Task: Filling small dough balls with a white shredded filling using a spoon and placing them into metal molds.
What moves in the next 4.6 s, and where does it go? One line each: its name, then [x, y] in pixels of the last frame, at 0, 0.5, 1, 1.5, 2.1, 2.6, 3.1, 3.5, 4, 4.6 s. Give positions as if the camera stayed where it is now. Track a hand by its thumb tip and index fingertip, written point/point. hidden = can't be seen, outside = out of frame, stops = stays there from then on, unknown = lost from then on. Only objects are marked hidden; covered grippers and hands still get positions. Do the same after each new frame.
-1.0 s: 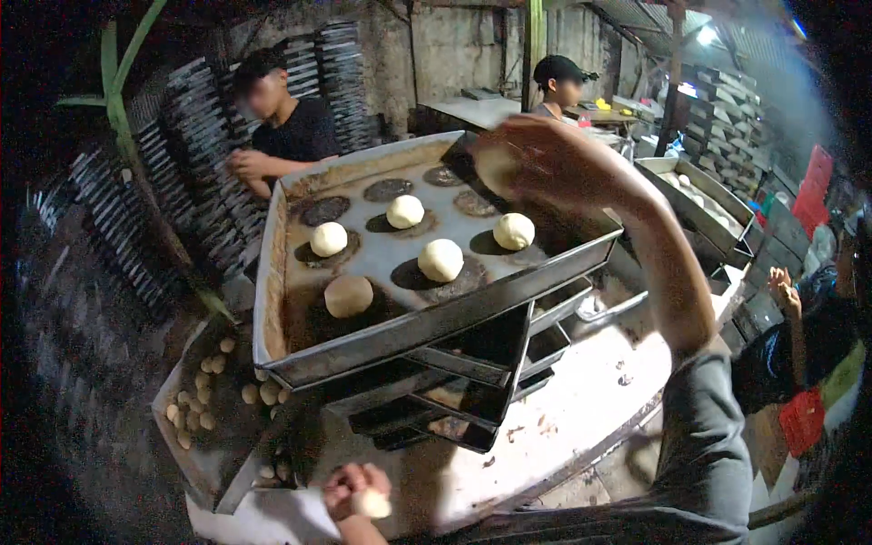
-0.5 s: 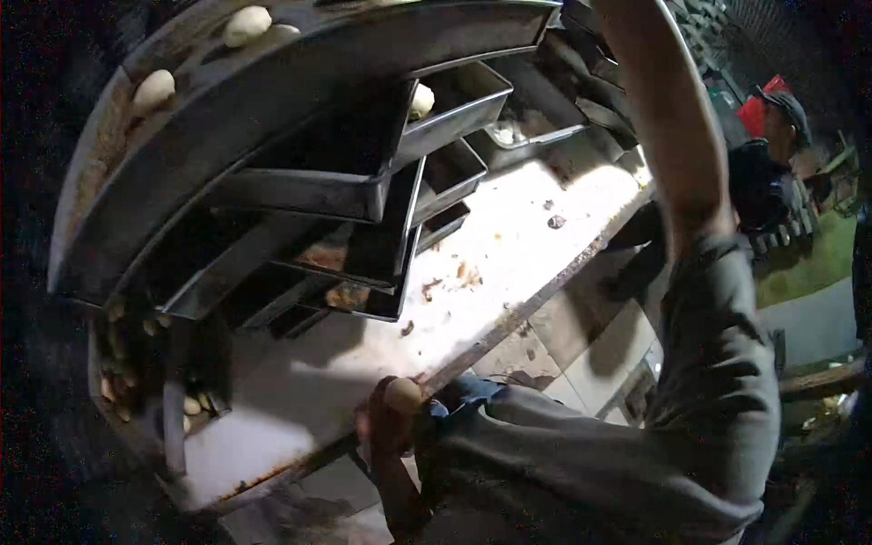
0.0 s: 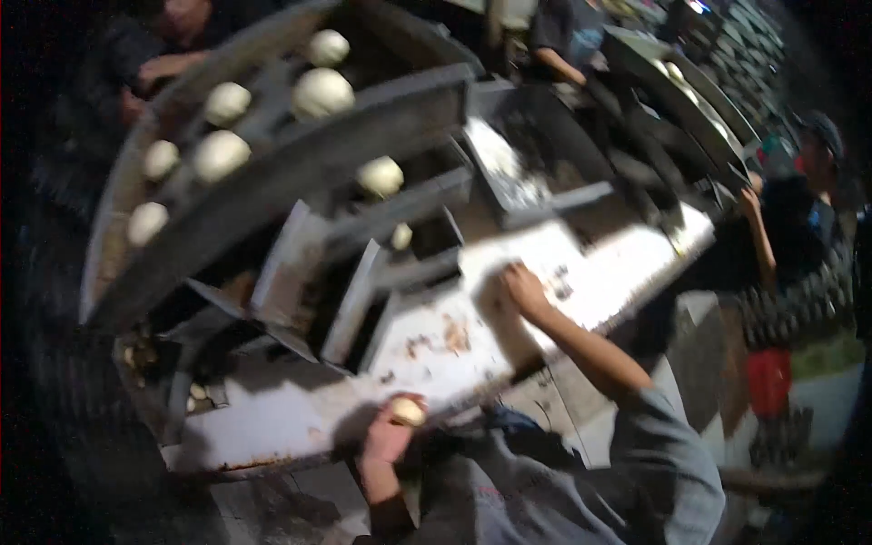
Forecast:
dough ball: [406, 410] [479, 373] [514, 380] [624, 371] [528, 322] [522, 300] [514, 277] [524, 263] [539, 274] [564, 352]
metal spoon: [561, 285] [561, 285] [561, 285] [561, 285] [616, 229] [536, 188] [524, 208] [536, 200] [559, 251] [601, 302]
left hand: [389, 406]/[408, 397] [465, 367]/[483, 358] [492, 368]/[515, 364] [619, 371]/[622, 364] [502, 315]/[514, 309] [499, 302]/[514, 292] [503, 277]/[509, 267] [513, 267]/[516, 254] [523, 276]/[531, 263] [554, 360]/[555, 335]
right hand: [508, 283]/[505, 279] outside [694, 90]/[679, 71] [620, 325]/[598, 331] [610, 247]/[605, 236] [550, 191]/[552, 196] [548, 211]/[548, 212] [559, 199]/[552, 200] [583, 261]/[569, 254] [592, 317]/[584, 313]

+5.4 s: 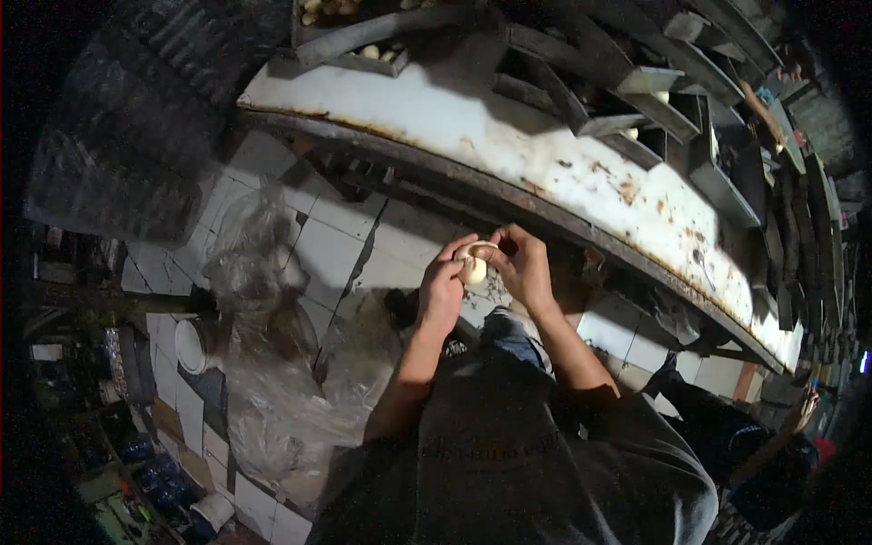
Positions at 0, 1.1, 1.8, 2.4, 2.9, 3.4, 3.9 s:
dough ball: [471, 268] hidden hidden hidden outside outside hidden
left hand: [461, 261]/[472, 237] [426, 143]/[406, 129] [347, 27]/[356, 11] outside outside outside [744, 103]/[741, 21]
right hand: [479, 248]/[492, 243] [437, 119]/[433, 129] [448, 139]/[450, 124] [418, 118]/[415, 108] outside unknown

